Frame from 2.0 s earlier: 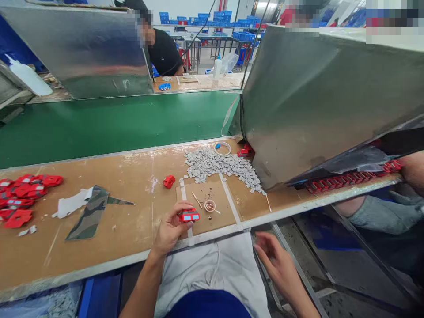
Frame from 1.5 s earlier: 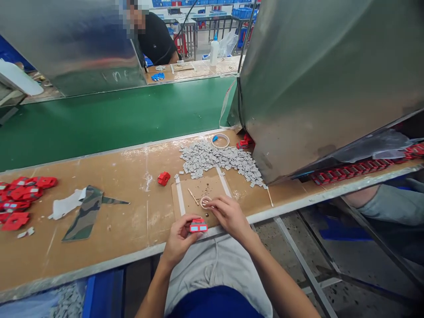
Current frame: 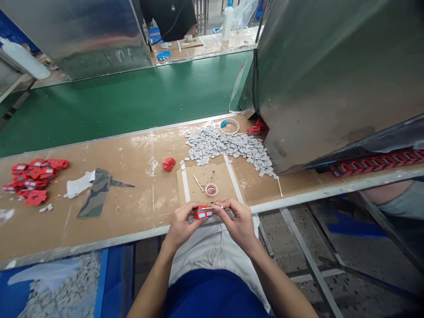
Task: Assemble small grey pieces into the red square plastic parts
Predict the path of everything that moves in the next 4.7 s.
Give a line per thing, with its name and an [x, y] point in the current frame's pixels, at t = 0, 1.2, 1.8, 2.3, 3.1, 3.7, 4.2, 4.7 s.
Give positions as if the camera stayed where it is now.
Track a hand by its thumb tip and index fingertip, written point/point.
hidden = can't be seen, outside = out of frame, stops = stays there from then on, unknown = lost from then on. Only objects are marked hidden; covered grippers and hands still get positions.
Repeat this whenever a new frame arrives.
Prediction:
red square plastic part: [203, 213] [199, 212] hidden hidden [234, 231] [233, 235] [235, 235] [237, 238]
thin wooden glue stick: [212, 206] [218, 190] stops
small grey piece: hidden hidden hidden hidden [258, 226] [244, 232] [243, 233] [245, 235]
right hand: [215, 206]/[216, 212] [210, 201]/[215, 177] [253, 173]/[253, 172] [252, 172]/[251, 170] [260, 224]/[253, 221] [245, 233]/[241, 230] [245, 232]/[246, 244] [248, 237]/[248, 243]

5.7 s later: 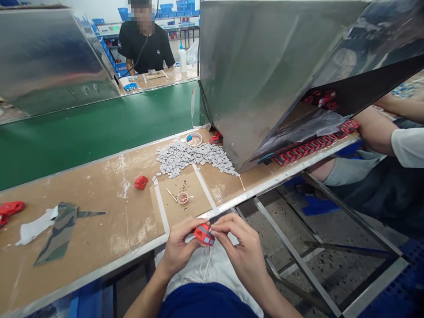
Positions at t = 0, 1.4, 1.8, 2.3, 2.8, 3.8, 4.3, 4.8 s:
red square plastic part: [204, 234] [199, 246] [194, 256] [191, 255] [188, 256] [192, 257] [190, 258] [188, 249]
small grey piece: [207, 229] [203, 244] [197, 254] [194, 254] [191, 254] [195, 254] [193, 255] [190, 254]
left hand: [208, 239]/[209, 223] [200, 245]/[210, 236] [190, 251]/[202, 243] [192, 252]/[200, 246] [188, 254]/[197, 244] [195, 256]/[200, 246] [192, 254]/[199, 247] [186, 250]/[189, 242]
right hand: [213, 228]/[209, 234] [206, 246]/[214, 249] [199, 253]/[204, 256] [197, 256]/[202, 261] [196, 252]/[198, 259] [199, 254]/[204, 258] [197, 251]/[207, 259] [194, 256]/[193, 239]

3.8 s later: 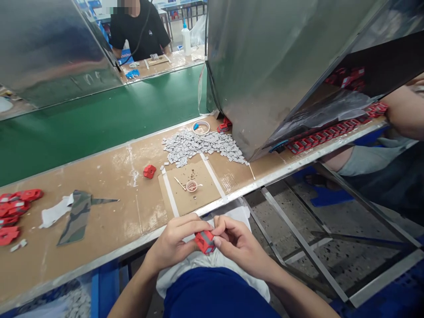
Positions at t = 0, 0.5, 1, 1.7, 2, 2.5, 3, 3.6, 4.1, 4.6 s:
red square plastic part: [205, 241] [203, 242] [201, 234] [211, 221] [212, 225] [213, 219] [215, 222] [214, 216] [207, 221] [206, 223]
small grey piece: [208, 238] [206, 239] [203, 238] [215, 222] [215, 227] [215, 220] [216, 223] hidden hidden [206, 222]
left hand: [208, 240]/[213, 231] [205, 238]/[211, 232] [198, 235]/[202, 226] [204, 226]/[208, 224] [206, 229]/[208, 227] [205, 224]/[210, 223] [207, 228]/[212, 229] [210, 228]/[209, 208] [215, 230]/[206, 204] [212, 235]/[211, 217]
right hand: [212, 238]/[216, 242] [210, 236]/[220, 243] [208, 240]/[205, 224] [210, 233]/[207, 211] [211, 234]/[204, 219] [213, 227]/[210, 212] [214, 231]/[207, 217] [222, 219]/[216, 209] [215, 223]/[210, 220] [215, 227]/[214, 234]

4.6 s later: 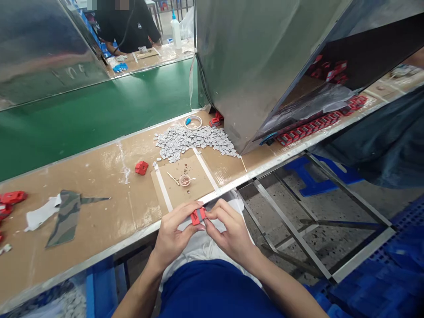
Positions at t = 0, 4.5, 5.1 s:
red square plastic part: [141, 168] hidden [168, 200]
right hand: [208, 219]/[207, 226] [263, 178]/[258, 177] [232, 190]/[229, 188]

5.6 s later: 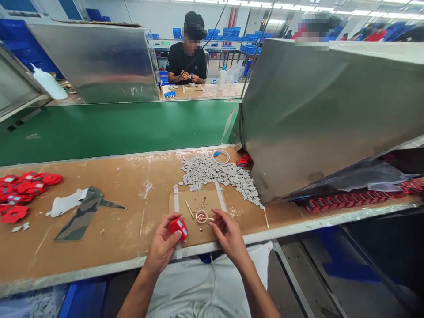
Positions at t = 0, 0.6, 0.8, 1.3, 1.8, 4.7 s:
red square plastic part: [179, 229] [184, 238] [186, 239] [189, 239] [189, 241] [206, 257]
thin wooden glue stick: [208, 218] [206, 214] [209, 214] [202, 231] [197, 234] [209, 220]
left hand: [179, 231]/[179, 217] [190, 245]/[191, 227] [191, 245]/[192, 228] [193, 244]/[193, 233] [192, 244]/[193, 233] [207, 266]/[211, 246]
right hand: [210, 222]/[208, 212] [210, 214]/[208, 217] [215, 212]/[215, 216] [207, 231]/[208, 238] [203, 234]/[203, 240] [245, 256]/[236, 252]

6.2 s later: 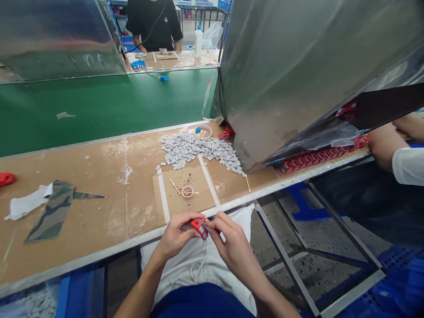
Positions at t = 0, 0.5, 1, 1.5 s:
red square plastic part: [199, 228] [200, 232] [200, 239] [200, 243]
small grey piece: [205, 223] [204, 229] [203, 236] [203, 240]
left hand: [203, 233]/[203, 218] [203, 237]/[206, 222] [203, 239]/[210, 232] [204, 245]/[211, 232]
right hand: [210, 225]/[207, 237] [207, 230]/[205, 236] [206, 232]/[211, 242] [208, 237]/[205, 238]

